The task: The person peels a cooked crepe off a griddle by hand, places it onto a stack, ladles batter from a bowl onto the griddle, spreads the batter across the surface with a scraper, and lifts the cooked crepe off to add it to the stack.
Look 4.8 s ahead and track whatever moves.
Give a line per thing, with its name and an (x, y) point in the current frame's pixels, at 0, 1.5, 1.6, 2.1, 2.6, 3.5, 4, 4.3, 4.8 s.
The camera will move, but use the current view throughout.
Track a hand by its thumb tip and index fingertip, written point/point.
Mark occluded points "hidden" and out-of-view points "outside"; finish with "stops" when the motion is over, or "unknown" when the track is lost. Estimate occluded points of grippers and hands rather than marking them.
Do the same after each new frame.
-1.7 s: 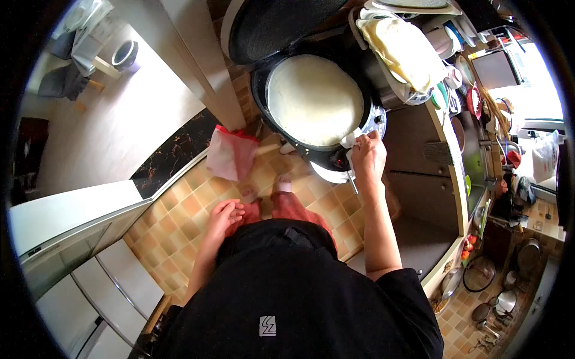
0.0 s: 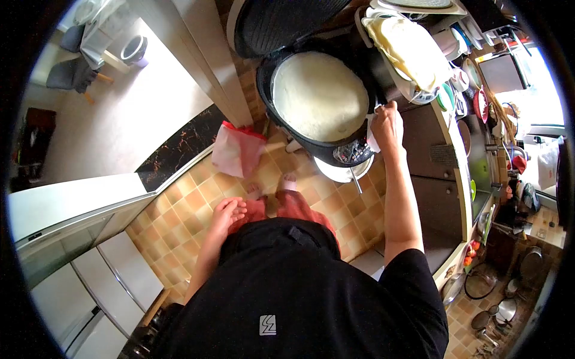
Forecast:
crumpled white tissue: (371, 133) (362, 129) (354, 136) (295, 144) (368, 119) (371, 116) (328, 145) (279, 134) (253, 90)
right hand: (379, 114)/(378, 111) (369, 127)/(369, 128) (363, 134)/(364, 134) (314, 146)/(313, 138) (377, 119)/(378, 119) (375, 116)/(376, 119) (336, 144)/(342, 144) (290, 130)/(293, 127) (263, 90)/(265, 86)

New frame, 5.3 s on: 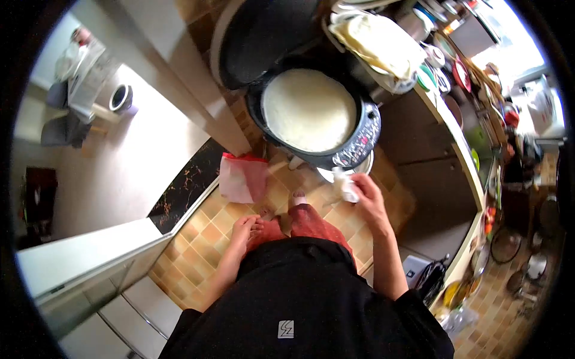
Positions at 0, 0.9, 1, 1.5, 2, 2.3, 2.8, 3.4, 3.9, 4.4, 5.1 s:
crumpled white tissue: (344, 186) (432, 183) (439, 173) (467, 146) (467, 149) (467, 149) (467, 149) hidden hidden hidden hidden
pair of wooden chopsticks: hidden (438, 90) (438, 90) (438, 90) (438, 90) (432, 88) (463, 115) (320, 170) (377, 126) (386, 114) (386, 111)
left hand: (253, 217)/(258, 217) (277, 230)/(280, 232) (287, 240)/(288, 241) (326, 235)/(324, 239) (316, 248)/(315, 250) (335, 263)/(334, 266) (311, 253)/(315, 257) (305, 165)/(321, 168) (323, 166)/(336, 170) (300, 164)/(309, 167) (303, 155)/(309, 158)
right hand: (347, 188)/(345, 182) (441, 181)/(438, 176) (449, 170)/(445, 167) (466, 146)/(468, 142) (456, 118)/(456, 115) (427, 96)/(429, 96) (452, 128)/(450, 124) (351, 199)/(339, 177) (385, 127)/(376, 130) (381, 109)/(384, 108) (384, 106)/(389, 110)

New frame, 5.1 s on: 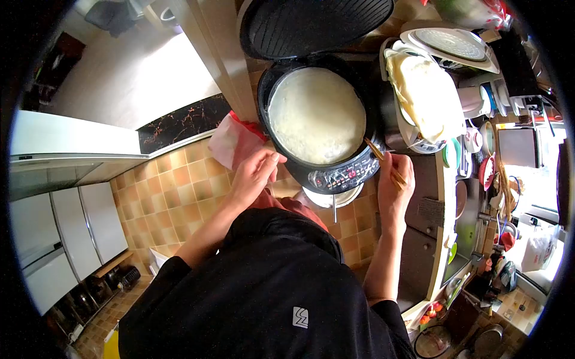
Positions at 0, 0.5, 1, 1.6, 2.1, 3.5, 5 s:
pair of wooden chopsticks: (385, 162) (394, 163) (392, 174) (386, 163) (431, 173) (508, 176) (458, 149)
thin round cooked crepe: (317, 115) (313, 115) (323, 115) (317, 109) (305, 106) (446, 156) (431, 98)
left hand: (276, 156)/(283, 161) (290, 143)/(291, 139) (331, 141)/(326, 135) (344, 144)/(337, 132) (299, 96)/(296, 94) (476, 134)/(472, 112) (201, 258)/(190, 250)
right hand: (388, 156)/(391, 161) (413, 161)/(401, 158) (394, 167)/(395, 169) (400, 156)/(388, 157) (424, 155)/(417, 152) (489, 157)/(492, 148) (455, 165)/(452, 158)

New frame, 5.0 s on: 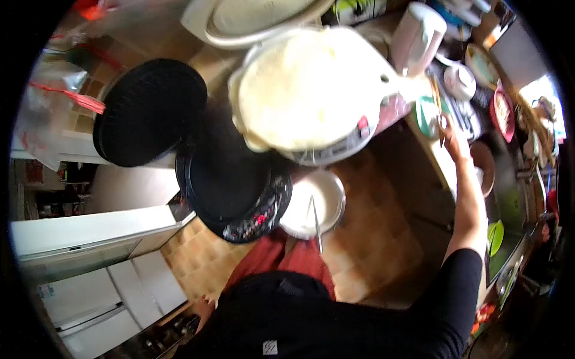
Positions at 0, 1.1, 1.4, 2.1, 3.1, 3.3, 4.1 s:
steel batter bowl: (312, 203) (312, 203) (307, 218) (207, 271) (125, 292) (129, 295) (128, 286)
long metal ladle: (316, 222) (314, 213) (319, 230) (241, 270) (183, 244) (187, 238) (196, 190)
left hand: (209, 299)/(202, 294) (281, 217)/(285, 218) (280, 233)/(283, 232) (211, 286)/(214, 282) (147, 295)/(153, 288) (150, 296)/(155, 290) (153, 287)/(156, 281)
right hand: (443, 131)/(436, 124) (314, 226)/(313, 227) (318, 254)/(324, 243) (250, 297)/(249, 286) (172, 297)/(176, 291) (177, 298)/(177, 289) (146, 283)/(167, 294)

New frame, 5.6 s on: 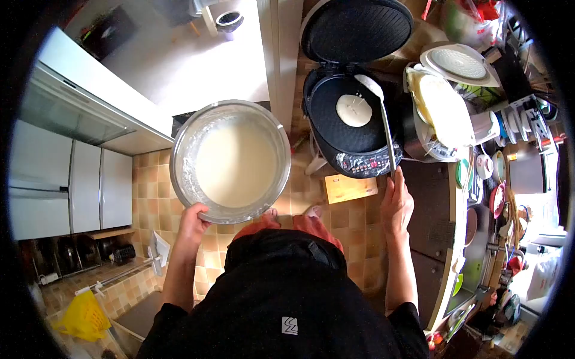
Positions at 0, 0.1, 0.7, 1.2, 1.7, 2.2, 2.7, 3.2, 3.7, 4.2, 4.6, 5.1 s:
steel batter bowl: (230, 162) (234, 163) (280, 193) (323, 209) (345, 188) (342, 191) (341, 194) (341, 190) (342, 206) stops
long metal ladle: (386, 127) (377, 136) (331, 215) (324, 233) (354, 213) stops
white plastic scraper: hidden hidden hidden (464, 174) (464, 174) (463, 177) (472, 177) (481, 180) (492, 196) (391, 116) (370, 99) (371, 95)
left hand: (204, 206)/(207, 202) (206, 206)/(208, 202) (246, 214)/(247, 210) (299, 219)/(299, 217) (330, 197)/(328, 195) (332, 194)/(326, 194) (324, 199)/(319, 200) (323, 194)/(319, 194) (306, 202)/(298, 196) (227, 180)/(222, 174) (190, 196)/(187, 193) (201, 196)/(197, 196)
right hand: (389, 182)/(396, 168) (385, 179)/(391, 168) (345, 244)/(333, 243) (342, 251)/(335, 253) (458, 218)/(457, 218) (465, 184)/(465, 188) (476, 179)/(477, 184) (483, 181)/(485, 185) (491, 209)/(489, 206) (403, 130)/(403, 130) (377, 106)/(381, 106) (376, 105)/(379, 104)

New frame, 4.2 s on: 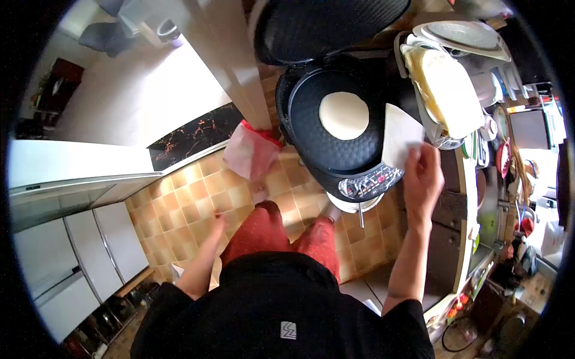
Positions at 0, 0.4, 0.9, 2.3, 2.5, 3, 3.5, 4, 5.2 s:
white plastic scraper: (402, 137) (368, 110) (366, 100) (305, 91) (291, 88) (325, 85) (334, 132) (328, 104) (331, 140)
left hand: (224, 215)/(217, 208) (194, 240)/(189, 235) (204, 235)/(200, 234) (192, 208)/(187, 204) (193, 206)/(188, 203) (194, 207)/(189, 205) (194, 218)/(189, 217) (194, 224)/(188, 223) (191, 222)/(186, 221)
right hand: (417, 153)/(417, 151) (378, 117)/(382, 115) (375, 112)/(378, 110) (306, 109)/(311, 106) (298, 103)/(304, 100) (338, 103)/(341, 98) (350, 122)/(352, 119) (328, 108)/(329, 104) (342, 128)/(342, 124)

